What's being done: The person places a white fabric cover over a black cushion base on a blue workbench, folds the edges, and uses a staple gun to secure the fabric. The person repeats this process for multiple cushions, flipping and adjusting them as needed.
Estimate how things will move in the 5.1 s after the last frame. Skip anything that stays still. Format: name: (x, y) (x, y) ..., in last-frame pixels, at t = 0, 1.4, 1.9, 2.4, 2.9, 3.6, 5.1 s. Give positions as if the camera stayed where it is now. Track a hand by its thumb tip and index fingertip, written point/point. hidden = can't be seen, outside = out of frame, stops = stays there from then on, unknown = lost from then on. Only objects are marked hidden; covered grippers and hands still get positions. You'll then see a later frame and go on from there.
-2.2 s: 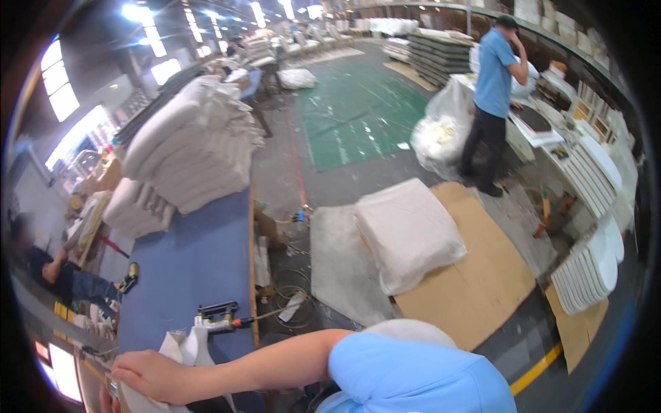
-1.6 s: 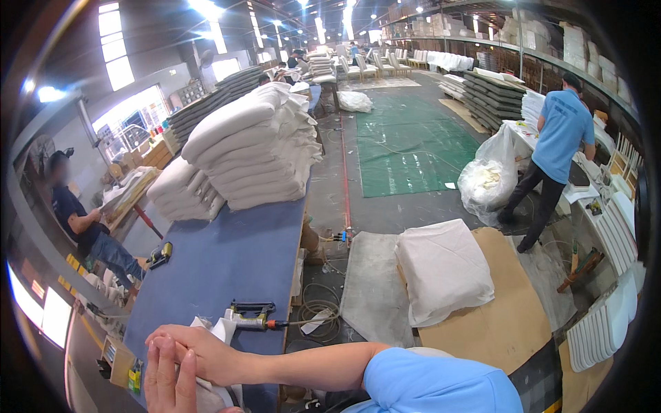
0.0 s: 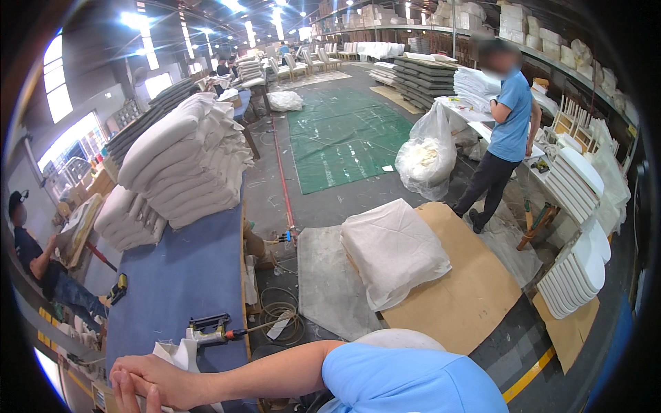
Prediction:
white fabric-covered cushion with black base: (176, 392) (165, 399) (172, 384) (173, 381) (172, 384) (173, 385) (161, 404)
left hand: outside/(151, 387) outside/(153, 374) outside/(153, 376) outside/(151, 375) outside/(151, 378) outside/(152, 378) outside/(115, 403)
right hand: (121, 381)/(125, 382) (126, 365)/(118, 365) (122, 372)/(123, 375) (120, 370)/(124, 374) (120, 373)/(123, 374) (121, 373)/(124, 375) (110, 399)/(117, 405)

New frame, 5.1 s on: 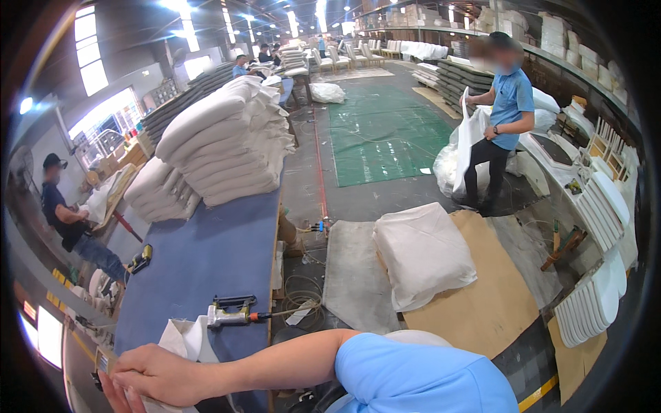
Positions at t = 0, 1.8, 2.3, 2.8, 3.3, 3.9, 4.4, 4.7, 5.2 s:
white fabric-covered cushion with black base: (178, 387) (162, 409) (166, 387) (164, 394) (159, 410) outside outside outside (249, 412)
right hand: (121, 378)/(127, 383) (78, 333)/(93, 346) (96, 294)/(105, 312) (96, 301)/(105, 312) (101, 307)/(105, 322) (114, 344)/(108, 363) (136, 384)/(132, 392) (194, 386)/(185, 400) (262, 346)/(242, 345)

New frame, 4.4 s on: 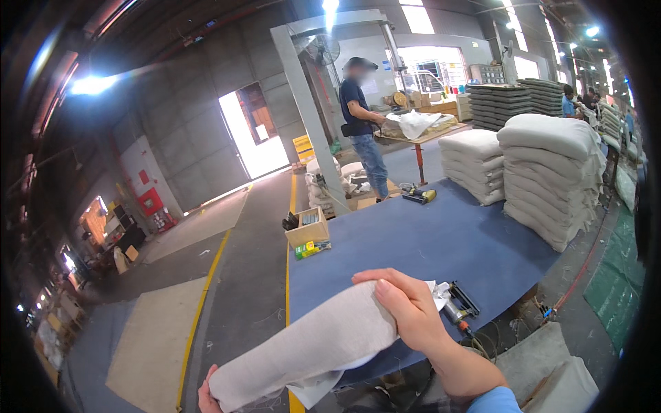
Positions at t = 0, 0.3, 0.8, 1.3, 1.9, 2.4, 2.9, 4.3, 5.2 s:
white fabric-covered cushion with black base: (315, 346) (359, 369) (389, 375) (378, 347) (376, 339) (392, 297) (401, 245) (439, 96) (481, 95)
left hand: (206, 381)/(219, 368) (251, 410)/(267, 402) (275, 392)/(294, 389) (249, 358)/(266, 360) (255, 334)/(265, 334) (297, 251)/(299, 248) (331, 195)/(321, 189) (398, 102)/(359, 81) (362, 320)/(346, 321)
right hand: (381, 287)/(359, 283) (426, 339)/(401, 336) (474, 359)/(462, 342) (444, 335)/(434, 329) (439, 331)/(428, 336) (423, 274)/(410, 293) (397, 224)/(390, 248) (491, 173)/(477, 167) (487, 104)/(491, 111)

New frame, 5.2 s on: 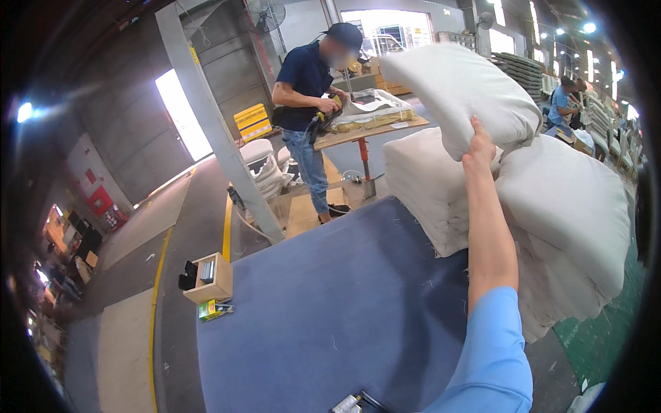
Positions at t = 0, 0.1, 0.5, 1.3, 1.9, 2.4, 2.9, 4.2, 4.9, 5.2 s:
white fabric-covered cushion with black base: (465, 95) (463, 116) (449, 148) stops
white fabric-covered cushion: (568, 201) (568, 201) (568, 201) (568, 201) (560, 196) (569, 190) (576, 193) (559, 161) stops
left hand: outside outside outside/(246, 412) outside/(263, 407) (503, 190)/(477, 184) (524, 160)/(506, 165) (446, 282)/(442, 248) outside/(354, 407) (477, 376)/(492, 353) (479, 376)/(492, 352)
right hand: (474, 115)/(477, 124) (460, 132)/(472, 146) (457, 165)/(470, 182) (521, 294)/(537, 277) (590, 280)/(615, 249) (595, 253)/(617, 237) (591, 271)/(612, 254) outside outside outside

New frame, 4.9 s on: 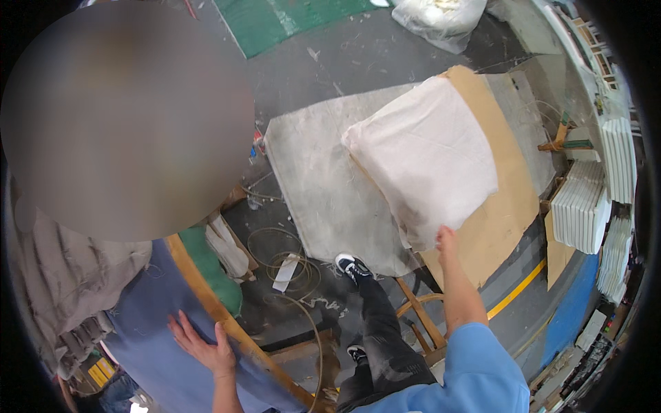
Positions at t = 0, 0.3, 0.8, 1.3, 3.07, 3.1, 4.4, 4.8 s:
black cushion base with loose white cover: (426, 160) (416, 158) (404, 186) (417, 174) outside outside outside outside
left hand: (217, 324)/(180, 312) (214, 329)/(178, 316) (223, 327)/(183, 314) (226, 323)/(187, 310) outside outside outside outside
right hand: (441, 219)/(441, 221) (466, 207)/(458, 213) (466, 201)/(458, 207) (465, 191)/(458, 194) unknown

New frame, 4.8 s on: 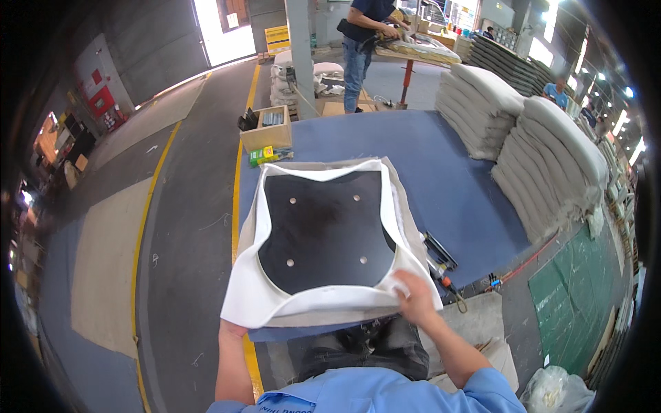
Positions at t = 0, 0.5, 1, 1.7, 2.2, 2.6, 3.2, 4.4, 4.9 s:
black cushion base with loose white cover: (325, 240) (329, 240) (325, 237) (326, 269) (329, 282) (323, 286) (336, 281) (325, 279) (322, 278)
left hand: (234, 286)/(245, 279) (228, 291)/(238, 286) (243, 298)/(252, 297) (245, 363)/(251, 358) (266, 394)/(269, 388) (212, 331)/(210, 322) (265, 239)/(252, 237) (249, 230)/(250, 231) (245, 231)/(247, 232)
right hand: (397, 292)/(393, 277) (425, 275)/(426, 272) (419, 279)/(415, 280) (442, 301)/(436, 304) (451, 315)/(449, 319) (451, 263)/(450, 261) (331, 302)/(326, 283) (262, 221)/(262, 215) (261, 230)/(256, 227)

